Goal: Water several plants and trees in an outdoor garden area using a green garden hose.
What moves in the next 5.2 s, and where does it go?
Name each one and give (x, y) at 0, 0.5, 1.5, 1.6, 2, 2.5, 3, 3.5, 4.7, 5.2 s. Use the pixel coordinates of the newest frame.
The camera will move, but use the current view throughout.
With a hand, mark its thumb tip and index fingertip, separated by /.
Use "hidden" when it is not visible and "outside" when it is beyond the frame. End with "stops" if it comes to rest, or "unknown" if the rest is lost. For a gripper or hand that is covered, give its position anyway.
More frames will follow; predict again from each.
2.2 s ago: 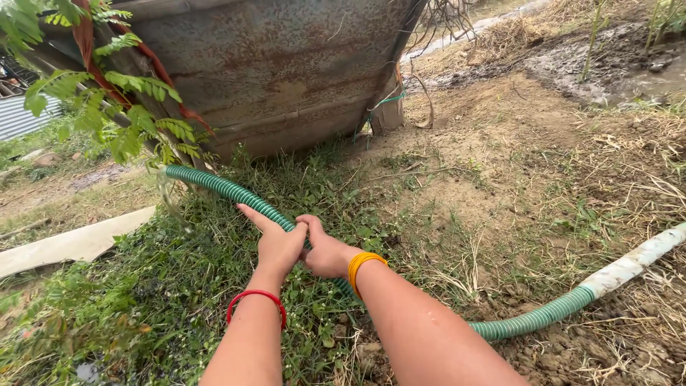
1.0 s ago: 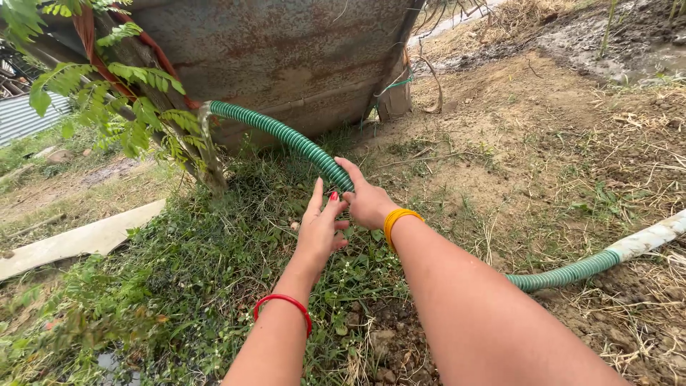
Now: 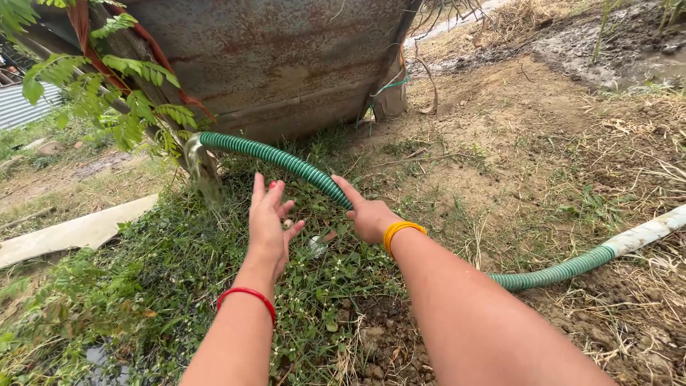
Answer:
green ribbed garden hose: (315, 177) (309, 192) (315, 182) (319, 178) (322, 168) (323, 173) (319, 180) (316, 186) (323, 160) (325, 165)
left hand: (277, 184)/(259, 176) (297, 174)/(280, 161) (311, 205)/(302, 183) (302, 219)/(292, 198) (302, 220)/(290, 201) (293, 217)/(282, 201) (277, 218)/(270, 204) (278, 226)/(276, 209) (266, 223)/(266, 208) (250, 228)/(256, 221)
right hand: (360, 218)/(337, 176) (352, 228)/(329, 186) (362, 223)/(337, 180) (368, 220)/(339, 176) (376, 213)/(344, 165) (374, 212)/(344, 168) (375, 220)/(339, 176) (374, 224)/(337, 181) (379, 204)/(345, 158) (380, 211)/(346, 160)

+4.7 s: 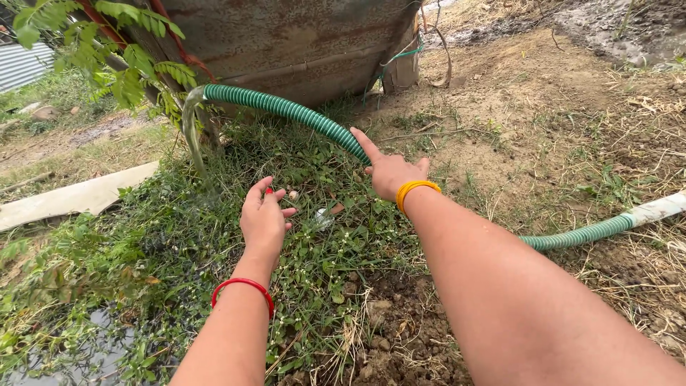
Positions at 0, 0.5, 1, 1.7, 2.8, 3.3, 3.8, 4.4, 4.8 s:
green ribbed garden hose: (332, 130) (334, 135) (335, 137) (332, 142) (317, 138) (318, 133) (323, 133) (328, 139) (327, 138)
left hand: (270, 194)/(270, 178) (253, 198)/(259, 191) (247, 215)/(254, 210) (262, 218)/(268, 213) (264, 221)/(267, 217) (272, 216)/(274, 211) (280, 208)/(280, 200) (287, 216)/(280, 207) (287, 217)/(280, 208)
right hand: (388, 179)/(355, 128) (389, 186)/(356, 131) (392, 185)/(359, 133) (391, 187)/(357, 139) (373, 180)/(356, 140) (371, 175)/(357, 136) stops

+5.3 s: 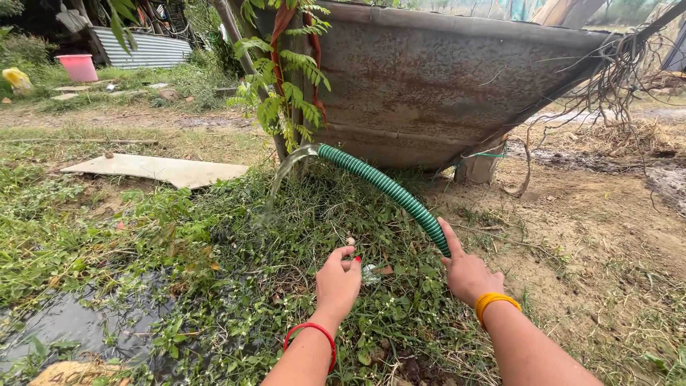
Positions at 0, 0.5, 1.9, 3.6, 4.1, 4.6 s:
green ribbed garden hose: (416, 210) (421, 204) (410, 129) hidden hidden (351, 191)
left hand: (358, 262)/(351, 251) (355, 263)/(348, 251) (314, 227)/(303, 222) (334, 216)/(332, 207) (320, 156)/(322, 160) (314, 163)/(294, 162)
right hand: (445, 260)/(445, 221) (451, 256)/(449, 214) (451, 187)/(451, 141) unknown

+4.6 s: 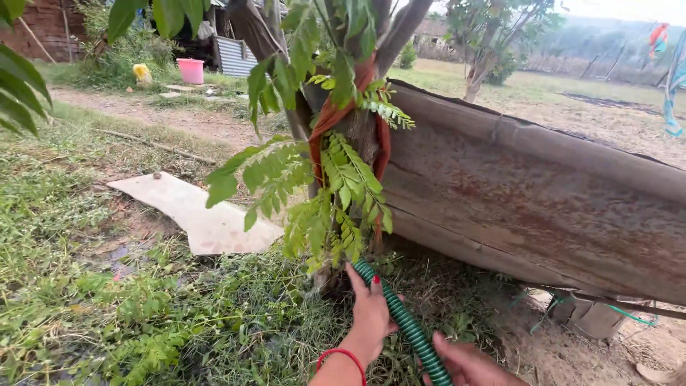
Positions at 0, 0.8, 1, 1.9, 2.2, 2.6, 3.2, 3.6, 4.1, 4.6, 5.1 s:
green ribbed garden hose: (418, 341) outside outside outside outside outside outside outside outside stops
left hand: (376, 284)/(350, 268) (378, 292)/(351, 280) (375, 293)/(349, 280) (398, 302)/(352, 281) (391, 308)/(357, 295) (391, 314)/(360, 297) (393, 314)/(364, 298) (400, 310)/(371, 299) (411, 308)/(395, 312) (417, 334)/(421, 302) (395, 329)/(425, 292)

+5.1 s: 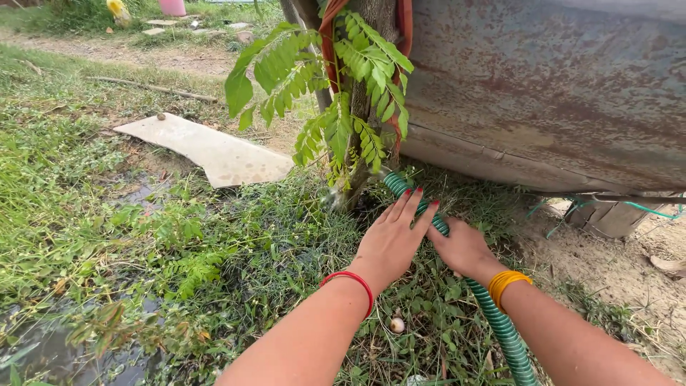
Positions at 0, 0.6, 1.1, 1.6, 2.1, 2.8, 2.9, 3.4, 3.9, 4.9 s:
green ribbed garden hose: (480, 294) (483, 294) (486, 295) (485, 280) (484, 276) (480, 288) (481, 288) (484, 292) stops
left hand: (403, 239)/(432, 201) (403, 230)/(439, 202) (410, 228)/(441, 202) (411, 227)/(440, 192) (403, 237)/(434, 185) (396, 261)/(424, 198) (396, 260)/(425, 198) (397, 262)/(427, 201) stops
right hand: (426, 225)/(443, 231) (426, 223)/(450, 220) (427, 239)/(442, 237) (434, 224)/(449, 222) (436, 225)/(451, 223) (427, 236)/(441, 230) (427, 237)/(442, 233) (429, 239)/(444, 239) stops

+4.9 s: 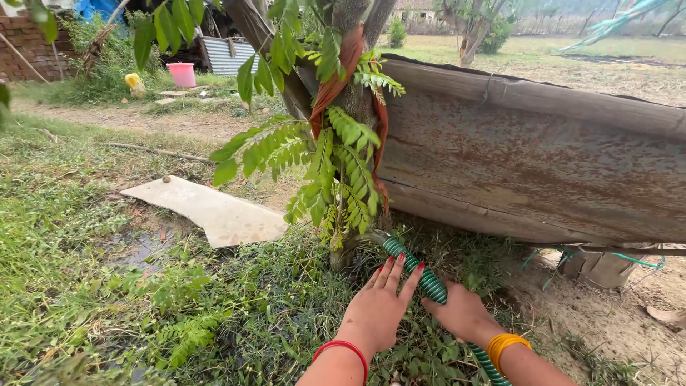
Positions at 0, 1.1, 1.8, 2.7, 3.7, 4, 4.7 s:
green ribbed garden hose: (482, 357) (478, 348) (475, 345) (479, 350) (499, 371) stops
right hand: (424, 301)/(438, 289) (423, 299)/(437, 301) (423, 299)/(436, 301) (421, 298)/(435, 302) (427, 302)/(443, 303) stops

